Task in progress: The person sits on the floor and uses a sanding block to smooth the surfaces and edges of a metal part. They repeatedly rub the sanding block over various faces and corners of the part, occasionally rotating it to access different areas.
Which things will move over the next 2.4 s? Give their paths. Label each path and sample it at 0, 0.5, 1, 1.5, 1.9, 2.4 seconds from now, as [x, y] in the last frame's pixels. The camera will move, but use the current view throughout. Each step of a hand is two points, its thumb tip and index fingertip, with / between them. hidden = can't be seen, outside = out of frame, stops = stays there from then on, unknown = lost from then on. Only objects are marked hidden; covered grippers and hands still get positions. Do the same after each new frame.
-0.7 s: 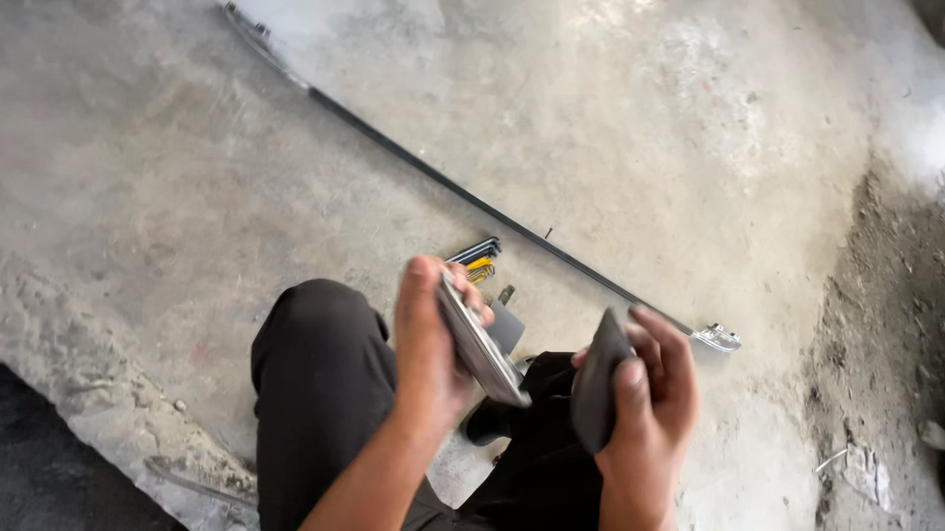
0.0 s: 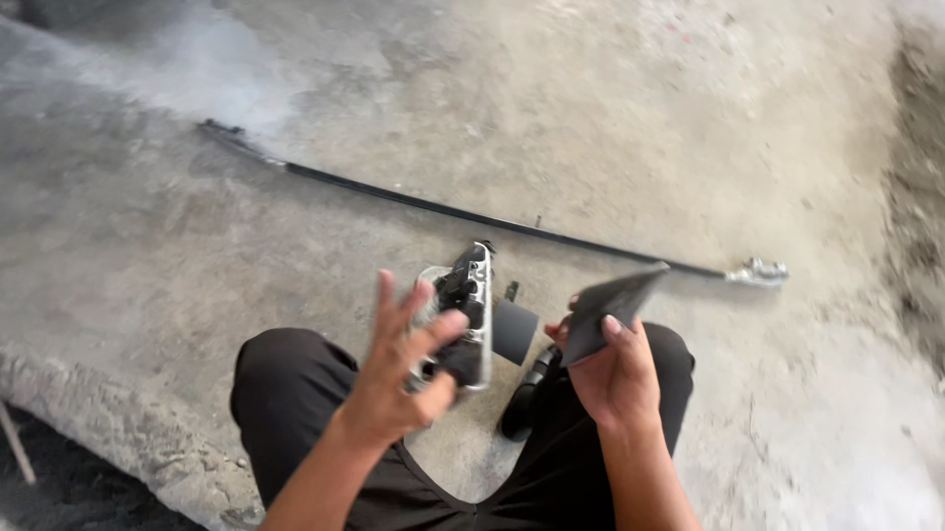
metal bracket part: [464, 317] [480, 293] [463, 241] [459, 203] [466, 207] [467, 228]
folded dark sandpaper sheet: [608, 310] [553, 229] [519, 200] [505, 193] [507, 214] [512, 212]
left hand: [474, 346]/[453, 354] [470, 250]/[470, 246] [487, 196]/[484, 189] [477, 195]/[468, 174] [512, 271]/[501, 245] [470, 213]/[487, 220]
right hand: [608, 323]/[597, 296] [555, 246]/[555, 203] [515, 210]/[518, 192] [494, 192]/[501, 189] [535, 178]/[501, 177] [537, 185]/[513, 177]

